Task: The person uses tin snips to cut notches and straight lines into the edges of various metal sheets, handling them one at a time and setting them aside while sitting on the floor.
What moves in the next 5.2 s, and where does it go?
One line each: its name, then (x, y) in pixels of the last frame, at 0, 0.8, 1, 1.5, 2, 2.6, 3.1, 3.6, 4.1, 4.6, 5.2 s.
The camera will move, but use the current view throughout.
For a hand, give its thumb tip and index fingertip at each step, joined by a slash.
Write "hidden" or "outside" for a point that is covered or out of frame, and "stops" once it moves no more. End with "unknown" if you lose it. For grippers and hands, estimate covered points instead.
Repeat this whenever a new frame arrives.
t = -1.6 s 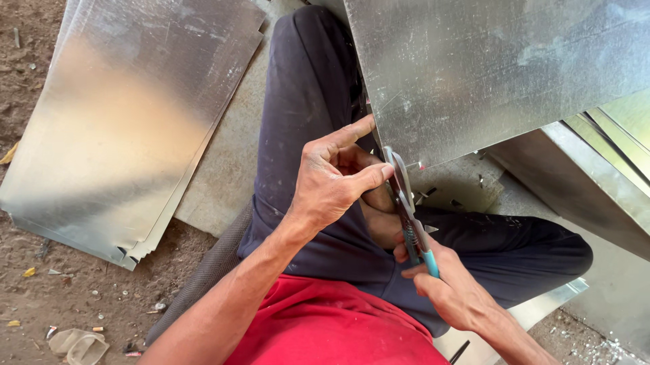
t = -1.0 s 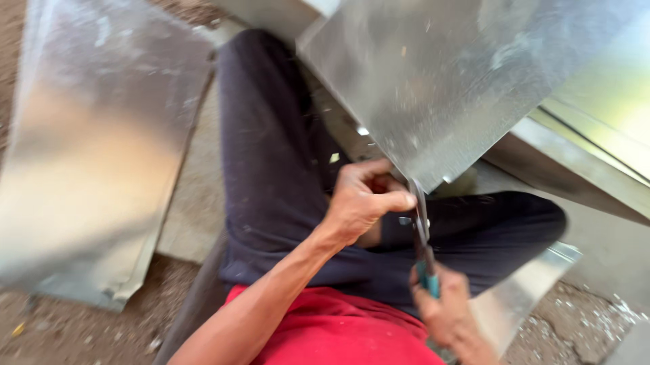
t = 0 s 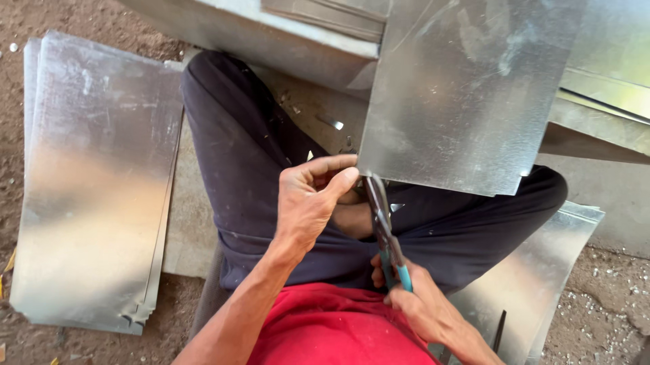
tin snips with teal handles: (386, 233) (403, 257) (406, 261) (405, 231) (379, 192) (383, 178) (427, 236) (414, 231) (391, 221) (405, 237) (449, 223)
scratched rectangular metal sheet: (467, 81) (494, 54) (495, 39) (476, 36) (430, 45) (421, 36) (397, 31) (462, 86) (458, 91) (450, 88) (379, 62)
left hand: (354, 178)/(355, 164) (421, 88)/(388, 129) (510, 167)/(495, 184) (256, 53)/(256, 55) (300, 146)/(291, 140) (300, 142)/(275, 138) (304, 99)/(314, 143) (374, 165)/(380, 165) (378, 161)/(382, 157) (389, 84)/(380, 125) (463, 160)/(461, 156)
right hand: (396, 296)/(376, 269) (409, 301)/(407, 298) (399, 288)/(399, 285) (422, 277)/(413, 272) (407, 241)/(388, 220) (423, 207)/(419, 206) (423, 284)/(422, 282) (412, 292)/(395, 268) (383, 269)/(375, 259) (404, 289)/(389, 277) (428, 264)/(418, 257)

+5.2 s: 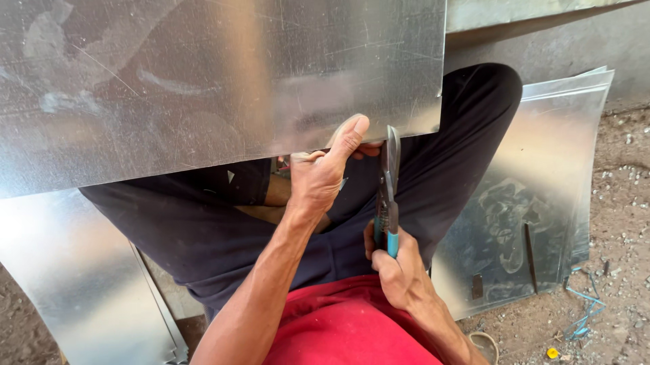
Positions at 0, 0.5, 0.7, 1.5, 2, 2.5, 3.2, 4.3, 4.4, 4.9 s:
tin snips with teal handles: (389, 198) (374, 213) (371, 234) (312, 217) (303, 214) (302, 212) (373, 234) (412, 201) (414, 197) (414, 197)
scratched rectangular metal sheet: (213, 71) (179, 73) (218, 82) (196, 79) (193, 78) (185, 79) (204, 75) (240, 70) (249, 68) (257, 72)
left hand: (362, 131)/(366, 122) (321, 126)/(324, 120) (201, 156)/(202, 160) (227, 208)/(230, 204) (238, 218)/(240, 215) (234, 221)/(236, 219) (239, 216)/(244, 205) (410, 152)/(406, 140) (413, 153)/(406, 142) (413, 155)/(409, 147)
right hand: (379, 255)/(371, 247) (375, 280)/(357, 263) (394, 299)/(371, 264) (343, 274)/(324, 239) (340, 268)/(321, 246) (331, 258)/(329, 251) (389, 278)/(388, 272) (394, 260)/(377, 229) (393, 253)/(377, 225) (389, 245)/(383, 242)

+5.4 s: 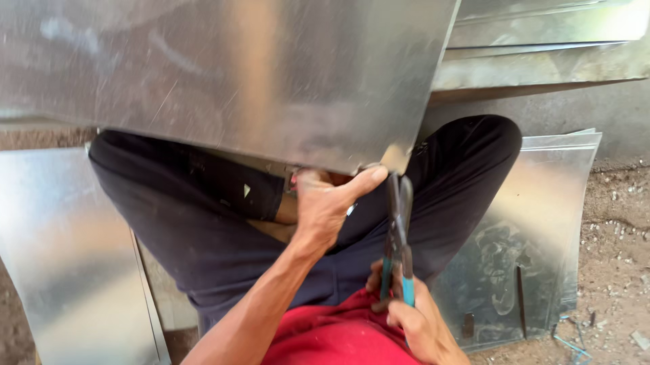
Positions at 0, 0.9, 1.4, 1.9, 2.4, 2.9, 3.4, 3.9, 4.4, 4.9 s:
tin snips with teal handles: (399, 241) (393, 206) (392, 248) (391, 247) (387, 243) (385, 243) (398, 234) (346, 206) (358, 201) (397, 176)
scratched rectangular metal sheet: (229, 66) (219, 79) (180, 88) (133, 84) (129, 100) (15, 147) (76, 114) (33, 135) (4, 134) outside
left hand: (372, 167)/(362, 166) (375, 162)/(370, 160) (361, 178)/(345, 154) (253, 158)/(245, 153) (269, 170)/(274, 167) (247, 187)/(231, 190) (246, 171)/(263, 181) (250, 199)/(229, 189) (253, 216)/(231, 203) (253, 162)/(259, 142)
right hand: (392, 305)/(373, 271) (383, 263)/(374, 255) (398, 307)/(385, 297) (411, 298)/(401, 293) (412, 296)/(403, 294) (416, 293)/(409, 294) (416, 278)/(404, 272) (378, 256)/(355, 229) (387, 232)/(387, 229) (413, 221)/(405, 210)

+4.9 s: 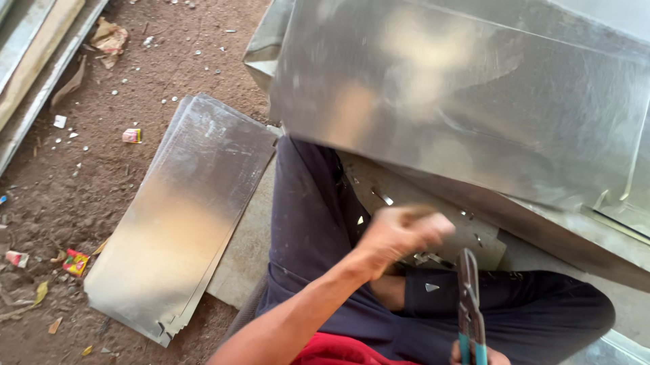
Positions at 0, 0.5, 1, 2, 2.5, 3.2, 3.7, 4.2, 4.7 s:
tin snips with teal handles: (470, 309) (467, 282) (273, 251) (462, 314) (450, 309) (423, 284) (419, 288) (460, 311) (465, 308)
scratched rectangular metal sheet: (457, 101) (360, 153) (180, 242) (193, 187) stops
rectangular metal sheet with smudges: (615, 180) (615, 180) (615, 180) (615, 180) (580, 131) (535, 179) (520, 182) (421, 166) (406, 182)
left hand: (439, 226)/(439, 215) (243, 218)/(247, 215) (171, 316)/(167, 318) (391, 145)/(400, 118) (428, 102)/(409, 103) (417, 225)/(421, 204) (432, 173)/(403, 205) (452, 234)/(453, 243) (470, 254)/(472, 252)
right hand: (465, 360)/(461, 344) (478, 314)/(461, 295) (285, 305)/(276, 295) (435, 361)/(426, 340) (427, 359)/(421, 335) (412, 340)/(401, 312) (409, 334)/(408, 336) (442, 361)/(427, 332) (441, 354)/(433, 314)

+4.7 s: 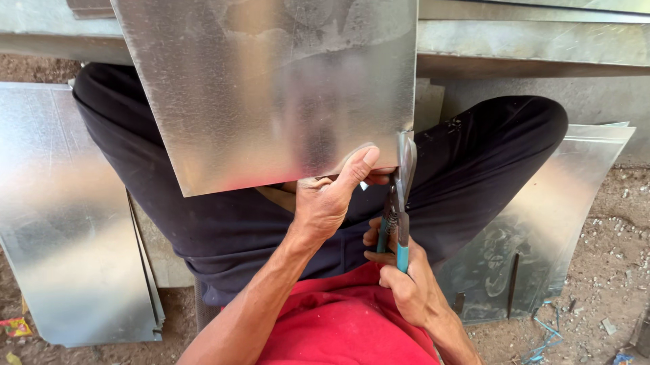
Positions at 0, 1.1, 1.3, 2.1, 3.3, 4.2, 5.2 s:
tin snips with teal handles: (400, 205) (412, 214) (433, 221) (427, 205) (314, 201) (401, 228) (336, 220)
rectangular metal sheet with smudges: (279, 81) (222, 56) (249, 40) (348, 58) (172, 51) (283, 55) (350, 71)
left hand: (371, 158)/(377, 146) (359, 149)/(350, 138) (333, 180)/(321, 150) (433, 151)/(429, 141) (225, 201)/(200, 156) (328, 197)/(328, 186) (271, 188)/(237, 182)
right hand: (388, 271)/(372, 227) (400, 265)/(396, 263) (417, 270)/(408, 264) (405, 259)/(396, 250) (347, 252)/(334, 233) (408, 281)/(401, 278) (358, 280)/(339, 257)

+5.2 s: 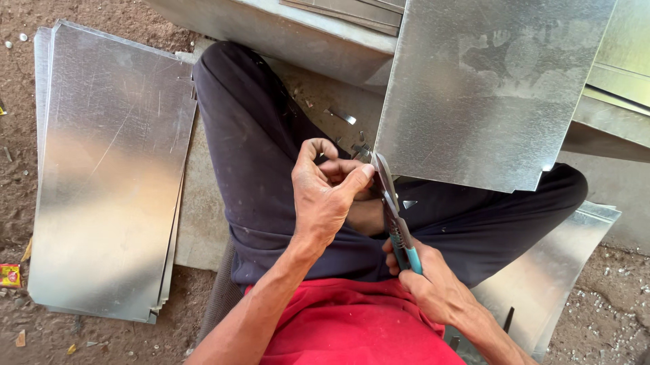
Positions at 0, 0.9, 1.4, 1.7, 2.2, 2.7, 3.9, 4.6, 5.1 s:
tin snips with teal handles: (394, 218) (422, 248) (411, 211) (395, 179) (404, 170) (442, 231) (411, 216) (470, 245) (477, 227)
rectangular metal sheet with smudges: (487, 81) outside (483, 21) (440, 22) (440, 39) (500, 29) (495, 92) (393, 68) (398, 70)
left hand: (366, 167)/(334, 155) (526, 187)/(496, 167) (329, 144)/(326, 135) (322, 154)/(314, 146) (326, 157)/(295, 162) (337, 15)/(330, 76) (402, 127)/(403, 133) (490, 159)/(492, 163) (492, 160)/(489, 155)
right hand: (406, 276)/(388, 253) (419, 284)/(413, 282) (431, 262)/(415, 239) (431, 225)/(410, 205) (442, 197)/(439, 193) (455, 276)/(451, 267) (398, 265)/(390, 259) (445, 290)/(429, 264) (458, 276)/(443, 256)

